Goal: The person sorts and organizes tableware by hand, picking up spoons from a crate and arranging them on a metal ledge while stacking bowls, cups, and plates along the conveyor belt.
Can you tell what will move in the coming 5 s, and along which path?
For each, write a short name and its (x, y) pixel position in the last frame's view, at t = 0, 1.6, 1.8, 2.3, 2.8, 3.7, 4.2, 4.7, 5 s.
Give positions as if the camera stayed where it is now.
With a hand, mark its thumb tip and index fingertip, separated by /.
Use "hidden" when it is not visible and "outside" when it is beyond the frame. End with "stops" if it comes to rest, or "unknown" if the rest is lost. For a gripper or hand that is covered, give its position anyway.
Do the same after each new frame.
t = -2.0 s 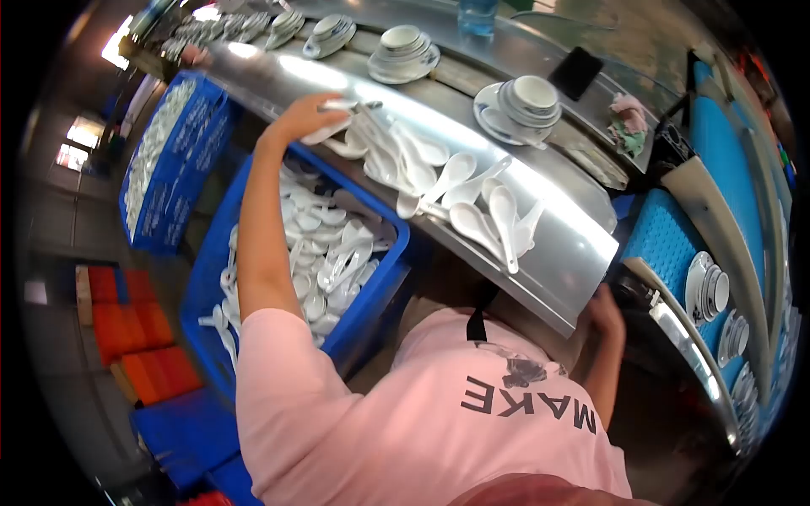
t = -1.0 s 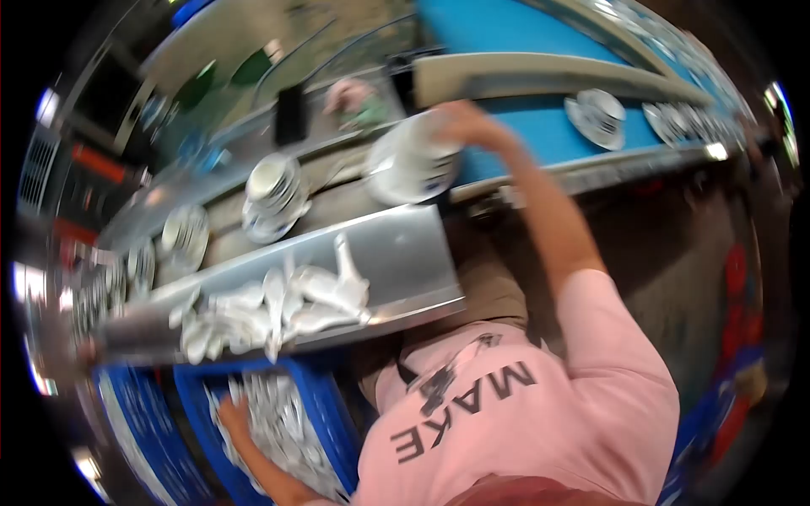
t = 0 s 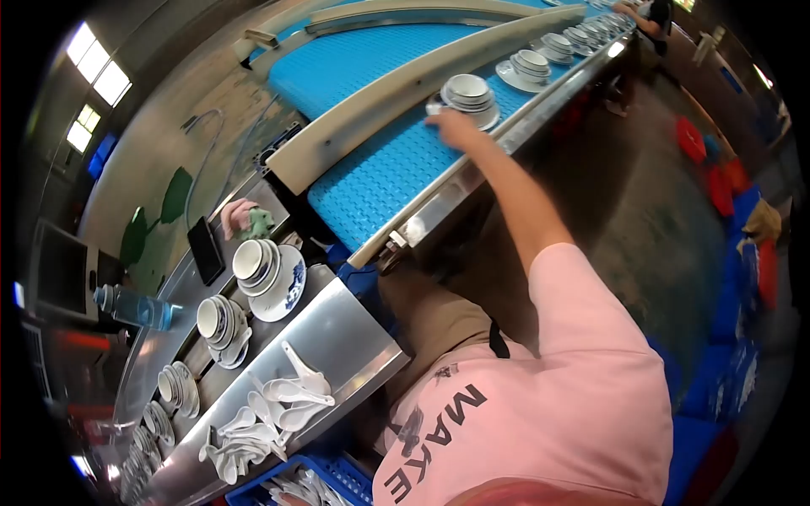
stack of plate, bowls and cup: (466, 101) (490, 90) (453, 97) (332, 256) (332, 256) (332, 256) (391, 168) (318, 233) (303, 248)
bunch of white spoons: hidden hidden hidden (281, 497) (279, 494) (301, 500) outside outside (207, 450)
left hand: (282, 490)/(270, 496) (278, 484)/(277, 491) (282, 493)/(286, 500) (279, 493)/(284, 498) (281, 493)/(281, 497) (299, 493)/(296, 500) outside outside (177, 435)/(192, 425)
right hand: (443, 129)/(426, 124) (459, 122)/(443, 118) (452, 120)/(445, 118) (434, 200)/(422, 197) (362, 329)/(356, 325) (377, 148)/(358, 136) (392, 129)/(386, 129) (336, 198)/(324, 192) (307, 219)/(297, 209)

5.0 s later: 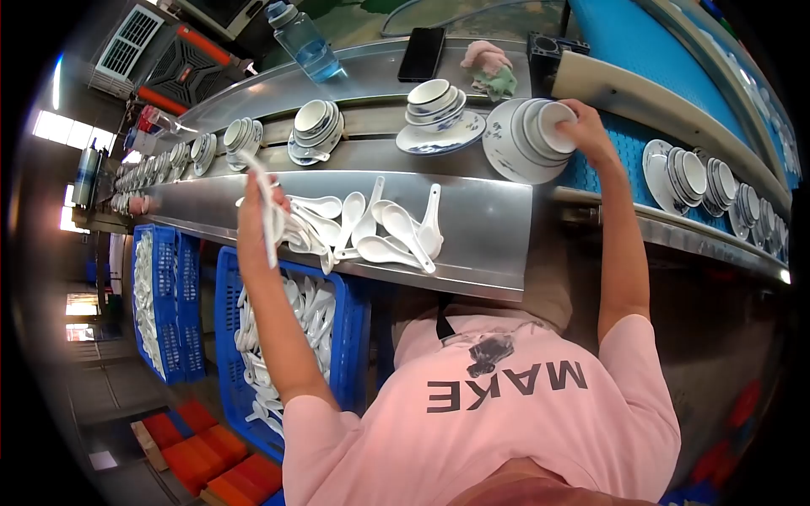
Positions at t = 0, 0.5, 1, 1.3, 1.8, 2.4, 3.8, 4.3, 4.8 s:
stack of plate, bowls and cup: (439, 116) (395, 123) (215, 152) stops
stack of plate, bowls and cup: (532, 139) (210, 153) stops
stack of plate, bowls and cup: (673, 177) (673, 177) (673, 177) (612, 153) (563, 137) (437, 128) (248, 141) stops
stack of plate, bowls and cup: (718, 187) (718, 187) (718, 187) (718, 187) (718, 187) (718, 187) (479, 133) (332, 128) (332, 128)
stack of plate, bowls and cup: hidden hidden hidden hidden (674, 166) (674, 166) (674, 166) (618, 155) (560, 148)
bunch of white spoons: (267, 209) (291, 160) (303, 155) (294, 152) (312, 173) (256, 172) (394, 145) (315, 154) (333, 152)
left hand: (250, 174)/(275, 177) (280, 137)/(303, 143) (303, 140)/(302, 145) (292, 129)/(295, 134) (313, 149)/(307, 149) (253, 160)/(251, 167) (377, 157)/(380, 154) (306, 128)/(321, 136) (320, 135)/(327, 144)
right hand: (561, 126)/(555, 108) (431, 137)/(430, 140) (589, 119)/(573, 101) (643, 147)/(633, 126) (618, 141)/(608, 122) (524, 114)/(521, 109) (519, 117)/(518, 109) (647, 129)/(637, 118) (611, 144)/(605, 123)

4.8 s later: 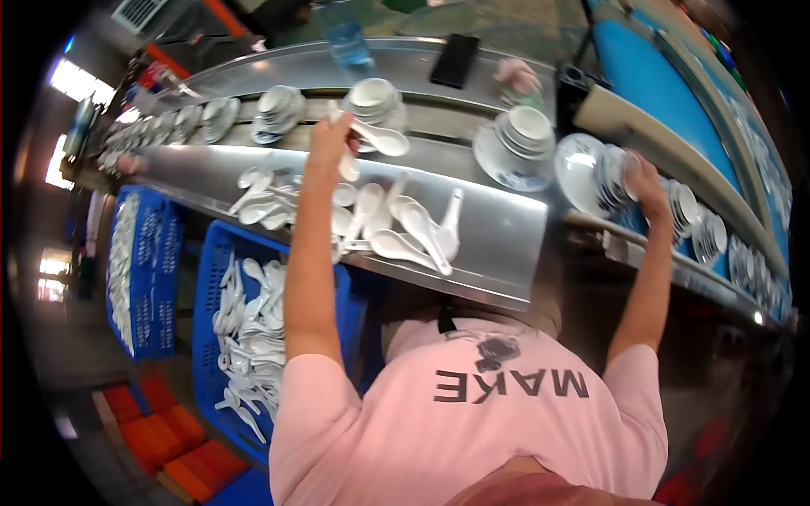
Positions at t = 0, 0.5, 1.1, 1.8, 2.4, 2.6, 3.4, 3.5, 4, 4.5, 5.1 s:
stack of plate, bowls and cup: (595, 175) (533, 162) (448, 109) stops
stack of plate, bowls and cup: (678, 209) (678, 209) (678, 209) (610, 176) (568, 164) (542, 157) (534, 152) stops
stack of plate, bowls and cup: hidden (701, 227) (701, 227) (701, 227) (701, 227) (701, 227) (624, 188) (621, 186) (582, 172) (552, 169) (560, 173)
stack of plate, bowls and cup: hidden hidden hidden (707, 219) (707, 219) (707, 219) (707, 219) (707, 219) (707, 219) (707, 219) (661, 211)
small white cup: hidden hidden hidden (694, 201) (694, 201) (694, 201) (639, 182) (642, 184) (609, 166) (565, 156) (580, 164)
bunch of white spoons: (361, 137) (404, 154) (366, 155) (421, 148) (469, 155) (451, 144) hidden hidden hidden hidden hidden
bunch of white spoons: hidden hidden hidden (425, 233) (425, 233) (425, 233) (454, 237) (451, 237) (447, 220) (427, 139) (377, 149)
left hand: (350, 117)/(356, 127) (410, 126)/(417, 136) (360, 102)/(374, 116) (393, 113)/(408, 125) (438, 135)/(443, 137) (426, 143)/(424, 139) (442, 249)/(472, 221) (448, 256)/(469, 220) (443, 236)/(459, 213) (435, 161)/(427, 139) (395, 150)/(387, 143)
right hand: (624, 177)/(621, 157) (577, 158)/(572, 140) (613, 147)/(610, 128) (624, 174)/(621, 159) (591, 156)/(587, 142) (566, 144)/(563, 133) (635, 185)/(632, 173) (637, 184)/(631, 171) (609, 167)/(605, 154) (591, 167)/(587, 162) (668, 208)/(668, 195)

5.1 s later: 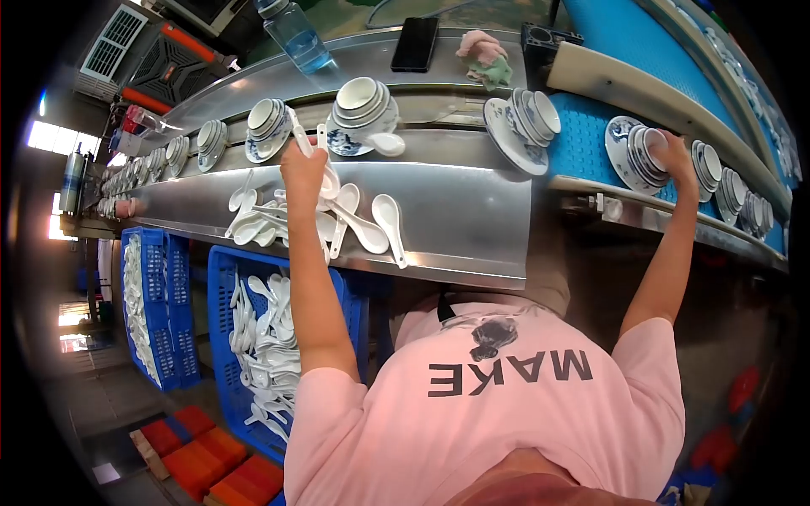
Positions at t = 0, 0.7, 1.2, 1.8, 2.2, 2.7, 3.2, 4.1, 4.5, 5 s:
stack of plate, bowls and cup: (521, 129) (521, 129) (521, 129) (361, 127) (228, 138) stops
stack of plate, bowls and cup: (639, 154) (555, 135) (493, 136) (286, 125) stops
stack of plate, bowls and cup: (704, 168) (704, 168) (704, 168) (704, 168) (704, 168) (588, 124) (538, 127) (377, 119) stops
stack of plate, bowls and cup: hidden hidden (684, 178) (684, 178) (684, 178) (684, 178) (684, 178) (684, 178) (600, 146) (484, 131)
small white cup: (542, 115) (542, 115) (542, 115) (542, 115) (542, 115) (281, 111) (216, 132) (216, 132) (216, 132) hidden
bunch of white spoons: (314, 152) (291, 152) (336, 146) (345, 90) (345, 175) hidden hidden hidden hidden hidden
white ceramic spoon: hidden hidden hidden hidden (243, 187) (243, 187) (243, 187) (244, 172) (285, 154) (285, 150)
left hand: (323, 151)/(316, 145) (294, 146)/(291, 143) (322, 155)/(331, 149) (347, 107)/(340, 99) (345, 182)/(342, 171) (281, 109)/(281, 114) (314, 138)/(306, 135) (248, 179)/(244, 172) (276, 153)/(277, 151) (253, 196)/(244, 187)
right hand: (654, 149)/(653, 133) (584, 127)/(580, 115) (527, 122)/(525, 115) (392, 155)/(388, 151) (530, 93)/(517, 80) (622, 135)/(622, 111) (595, 127)/(588, 109) (585, 102)/(580, 85) (611, 130)/(606, 116) (521, 122)/(516, 116)

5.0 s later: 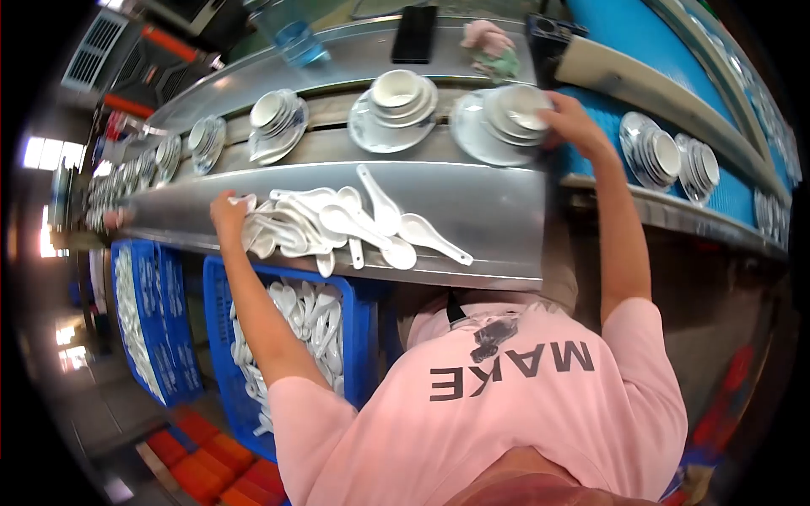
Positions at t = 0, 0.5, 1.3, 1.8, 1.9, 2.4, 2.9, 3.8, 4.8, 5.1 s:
stack of plate, bowls and cup: (502, 124) (398, 110) stops
stack of plate, bowls and cup: (649, 151) (633, 145) (540, 136) (507, 123) (503, 120) (490, 119) stops
stack of plate, bowls and cup: (697, 167) (697, 167) (697, 167) (697, 167) (697, 167) (651, 151) (630, 141) (554, 118) stops
stack of plate, bowls and cup: hidden hidden hidden hidden hidden hidden hidden (730, 190) (701, 170) (692, 164)
white ceramic spoon: (243, 201) (281, 161) hidden hidden hidden hidden hidden hidden hidden hidden
white ceramic spoon: hidden hidden (363, 192) (387, 146) (373, 136) hidden hidden hidden hidden hidden
white ceramic spoon: (432, 238) (432, 238) (432, 238) (432, 238) (432, 238) (446, 238) (443, 182) (420, 130) hidden hidden
bunch of white spoons: hidden hidden hidden hidden hidden hidden hidden (402, 229) (430, 198) (407, 154)
left hand: (241, 202)/(230, 193) (274, 157)/(271, 144) (381, 177)/(374, 167) (372, 145)/(360, 126) (375, 147)/(370, 130) (429, 220)/(426, 215) (417, 165)/(415, 164) (399, 219)/(378, 207) (435, 192)/(415, 171) (414, 148)/(404, 139)
right hand: (537, 112)/(529, 104) (647, 131)/(642, 108) (568, 114)/(558, 100) (541, 99)/(542, 90) (545, 101)/(546, 92) (626, 111)/(625, 92) (608, 132)/(603, 117) (635, 130)/(635, 118) (715, 164)/(721, 154) (702, 168)/(698, 156)

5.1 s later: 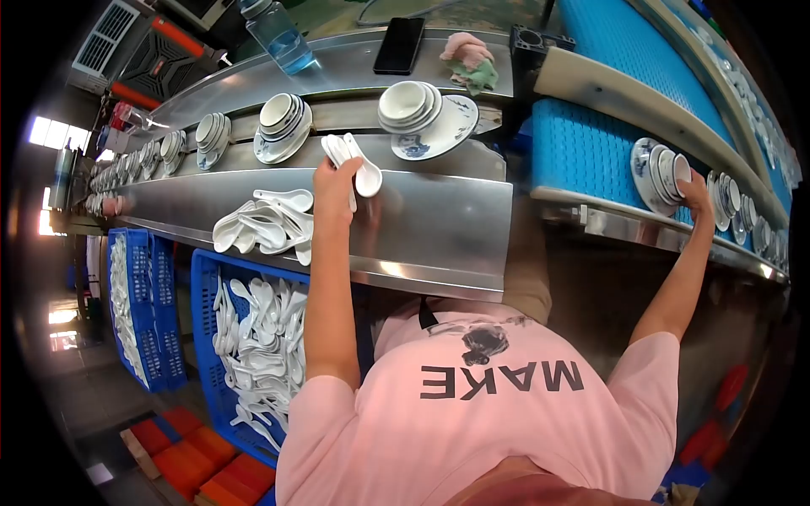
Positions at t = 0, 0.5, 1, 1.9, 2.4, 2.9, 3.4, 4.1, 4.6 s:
stack of plate, bowls and cup: (424, 119) (424, 119) (330, 110) (235, 136) stops
stack of plate, bowls and cup: (662, 176) (476, 130) (328, 122) stops
stack of plate, bowls and cup: (724, 199) (724, 199) (724, 199) (691, 177) (594, 152) (420, 124) stops
stack of plate, bowls and cup: hidden hidden hidden (713, 203) (713, 203) (713, 203) (689, 187) (480, 139) (456, 124)
bunch of white spoons: (353, 164) (333, 126) (297, 125) (297, 155) (340, 145) (315, 149) (291, 157) hidden hidden
white ceramic spoon: hidden hidden hidden (321, 199) (321, 199) (321, 199) (321, 199) (321, 199) (343, 197)
left hand: (358, 159)/(352, 150) (336, 121)/(335, 117) (299, 118)/(302, 115) (302, 134)/(301, 127) (324, 138)/(314, 131) (303, 151)/(294, 148) (265, 161)/(261, 161) (314, 177)/(311, 163) (330, 213)/(328, 208)
right hand: (675, 180)/(673, 168) (519, 119)/(513, 96) (374, 133)/(372, 133) (703, 176)/(709, 188) (626, 159)/(621, 139) (498, 114)/(494, 105) (700, 188)/(702, 191) (510, 122)/(502, 108) (669, 151)/(670, 142)

